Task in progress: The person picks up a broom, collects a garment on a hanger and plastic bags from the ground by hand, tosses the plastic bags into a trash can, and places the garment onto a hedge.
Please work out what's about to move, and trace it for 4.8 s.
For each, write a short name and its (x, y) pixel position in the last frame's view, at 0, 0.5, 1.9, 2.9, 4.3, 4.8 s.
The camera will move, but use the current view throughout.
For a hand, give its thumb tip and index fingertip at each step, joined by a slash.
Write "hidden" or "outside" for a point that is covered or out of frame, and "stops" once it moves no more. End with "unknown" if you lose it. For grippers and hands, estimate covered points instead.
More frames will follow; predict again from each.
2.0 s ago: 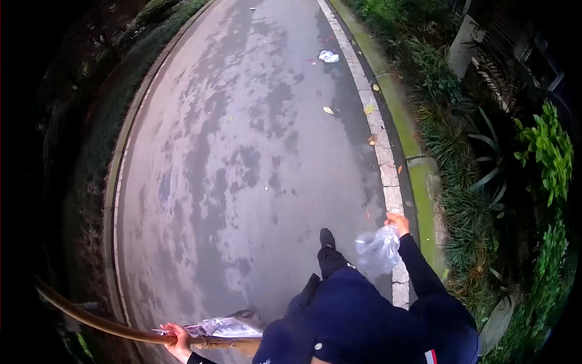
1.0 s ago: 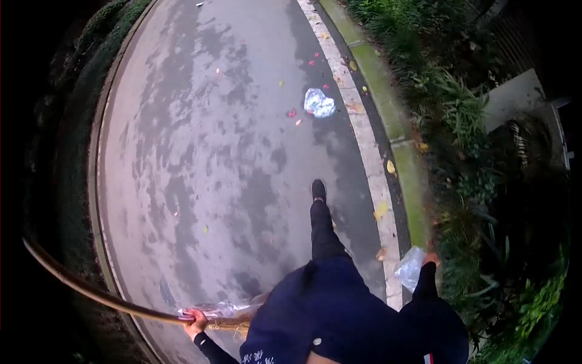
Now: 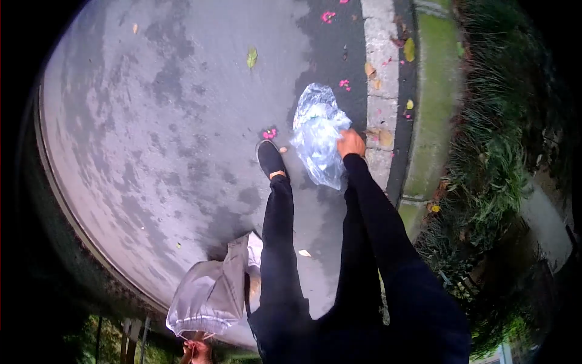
clear plastic bag: (323, 155) (334, 134) hidden hidden hidden hidden
right hand: (341, 139)/(343, 136) (363, 133)/(359, 127) unknown

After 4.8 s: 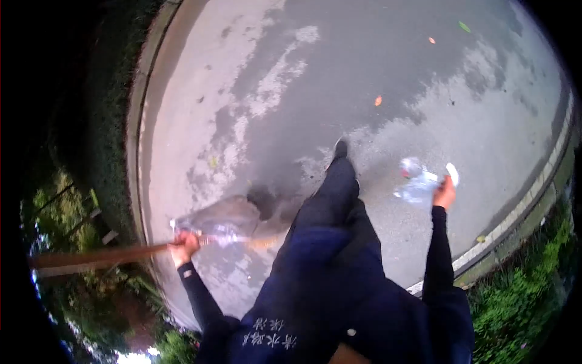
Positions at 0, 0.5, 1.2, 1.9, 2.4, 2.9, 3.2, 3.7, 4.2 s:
gray trousers on a hanger: (226, 221) outside hidden hidden hidden hidden hidden hidden hidden
clear plastic bag: (417, 189) (513, 193) hidden hidden hidden hidden hidden hidden hidden
crumpled plastic bag with red mark: (411, 167) (504, 172) hidden hidden hidden hidden hidden hidden hidden
round white lid: (452, 174) (521, 216) hidden hidden hidden hidden hidden hidden hidden
right hand: (442, 187)/(445, 176) (529, 204)/(532, 200) unknown

